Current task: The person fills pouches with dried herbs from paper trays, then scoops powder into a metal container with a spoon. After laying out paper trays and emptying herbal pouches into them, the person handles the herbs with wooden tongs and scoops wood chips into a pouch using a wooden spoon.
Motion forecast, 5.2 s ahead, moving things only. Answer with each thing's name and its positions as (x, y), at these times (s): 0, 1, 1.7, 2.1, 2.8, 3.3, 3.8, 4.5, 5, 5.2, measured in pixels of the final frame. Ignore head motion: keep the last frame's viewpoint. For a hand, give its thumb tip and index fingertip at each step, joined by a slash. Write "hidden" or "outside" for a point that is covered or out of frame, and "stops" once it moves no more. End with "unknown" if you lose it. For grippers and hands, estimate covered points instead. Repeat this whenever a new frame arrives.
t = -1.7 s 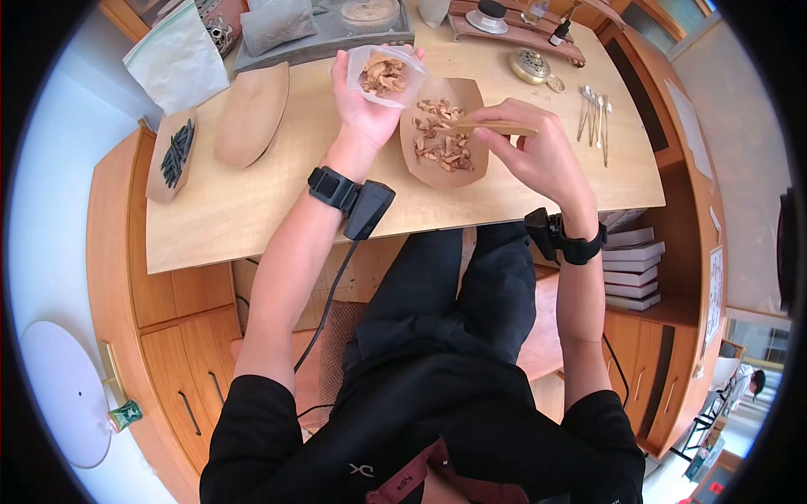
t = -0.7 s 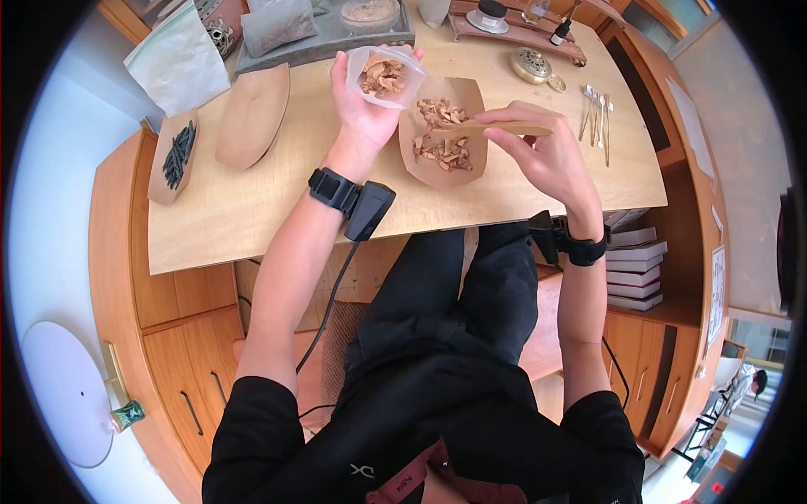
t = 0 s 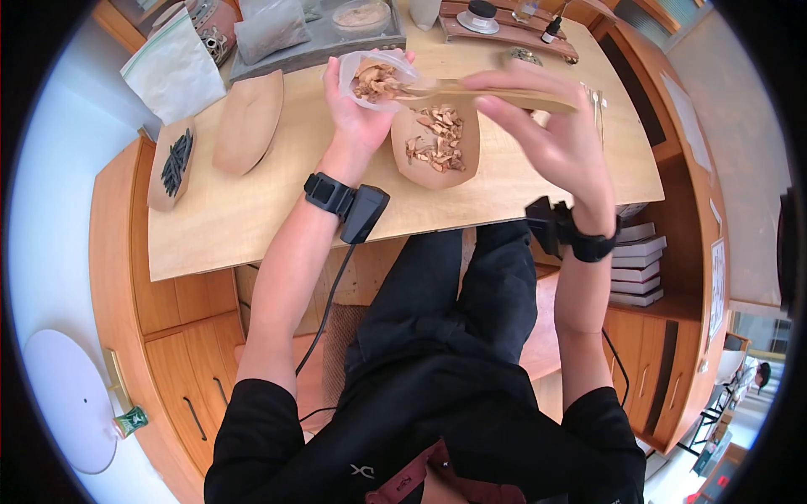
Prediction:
translucent white herb pouch: (377, 81) (376, 80) (376, 81) (374, 81) (374, 79) (374, 79) (363, 78) (320, 68) (340, 71) (344, 71)
wooden tongs: (482, 92) (490, 117) (491, 135) (485, 146) (448, 91) (431, 91) (533, 112) (577, 130) (568, 132) (568, 132)
left hand: (330, 56)/(381, 47) (329, 57)/(379, 45) (329, 57)/(380, 46) (329, 57)/(380, 46) (329, 58)/(381, 45) (327, 56)/(383, 44) (319, 60)/(369, 44) (279, 69)/(310, 43) (293, 69)/(331, 43) (295, 69)/(333, 44)
right hand: (482, 104)/(473, 83) (489, 121)/(488, 116) (485, 141)/(484, 135) (480, 149)/(478, 143) (446, 99)/(437, 85) (427, 104)/(419, 84) (524, 124)/(520, 100) (580, 144)/(584, 125) (601, 171)/(603, 134) (579, 161)/(585, 127)

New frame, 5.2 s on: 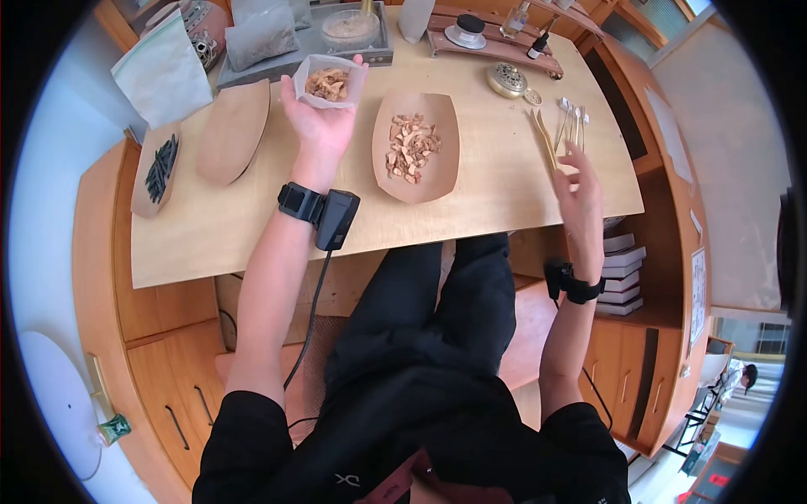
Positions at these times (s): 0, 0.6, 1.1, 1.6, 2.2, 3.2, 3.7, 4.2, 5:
translucent white herb pouch: (330, 83) (331, 85) (342, 88) (329, 88) (313, 89) (329, 92) (332, 90) (368, 86) (371, 67)
brown paper tray: (415, 146) (423, 144) (410, 148) (412, 100) (411, 69) (420, 82) (456, 49) (476, 40) (485, 23)
left hand: (282, 79)/(322, 55) (287, 77)/(326, 55) (301, 73)/(336, 59) (289, 74)/(331, 59) (283, 70)/(320, 52) (299, 70)/(350, 56) (286, 83)/(327, 64) (317, 67)/(360, 60) (328, 60)/(367, 56)
right hand: (559, 177)/(566, 144) (460, 202)/(464, 180) (475, 131)/(475, 132) (453, 81)/(450, 88) (453, 70)/(431, 55) (448, 87)/(406, 67) (475, 58)/(448, 41) (487, 59)/(474, 33) (500, 46)/(494, 18)

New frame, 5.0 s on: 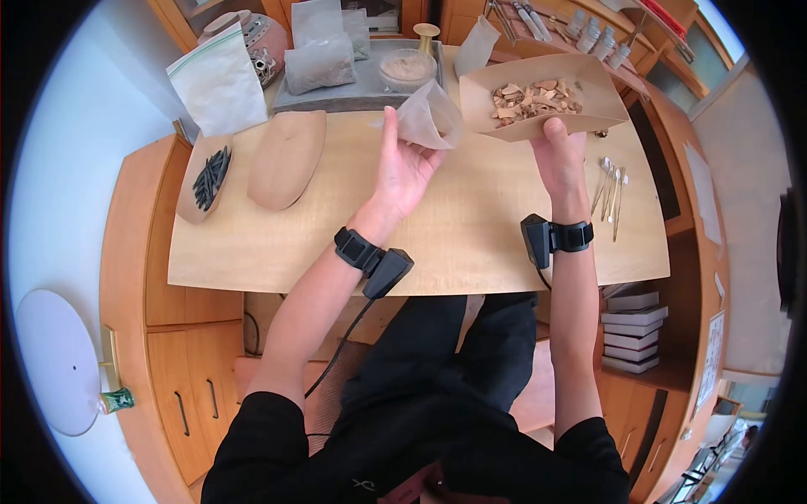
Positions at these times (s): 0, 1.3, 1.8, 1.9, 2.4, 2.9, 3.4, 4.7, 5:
brown paper tray: (541, 98) (497, 63) (494, 89) (491, 94) (485, 100) (567, 110) (293, 127) (288, 156) (288, 156)
left hand: (387, 108)/(424, 105) (390, 112)/(437, 116) (393, 112)/(445, 118) (396, 113)/(444, 117) (402, 113)/(451, 119) (392, 113)/(437, 113) (382, 117)/(424, 107) (377, 113)/(422, 106) (374, 114)/(423, 104)
right hand: (552, 119)/(549, 82) (479, 114)/(491, 81) (472, 141)/(481, 64) (468, 140)/(481, 41) (474, 138)/(478, 45) (614, 125)/(577, 92) (326, 88)/(300, 106) (313, 159)/(314, 104) (460, 122)/(443, 94)

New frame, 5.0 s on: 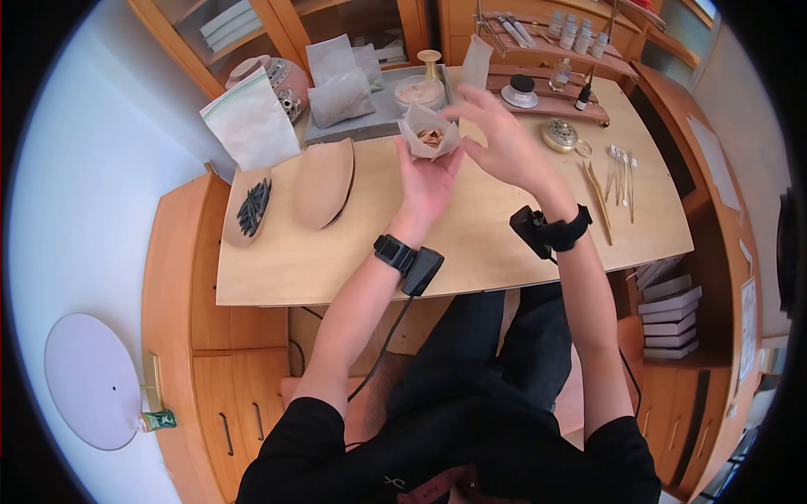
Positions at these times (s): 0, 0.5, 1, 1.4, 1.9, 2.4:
translucent white herb pouch: (429, 132) (458, 124) (478, 129) (482, 127) (481, 141) (431, 123)
left hand: (394, 136)/(435, 123) (429, 130)/(448, 129) (453, 142)/(455, 133) (431, 130)/(442, 127) (466, 139)/(460, 124) (410, 117)/(407, 120)
right hand: (464, 132)/(446, 110) (486, 112)/(486, 109) (502, 116)/(501, 112) (505, 119)/(505, 116) (503, 129)/(504, 126) (503, 124)/(504, 109)

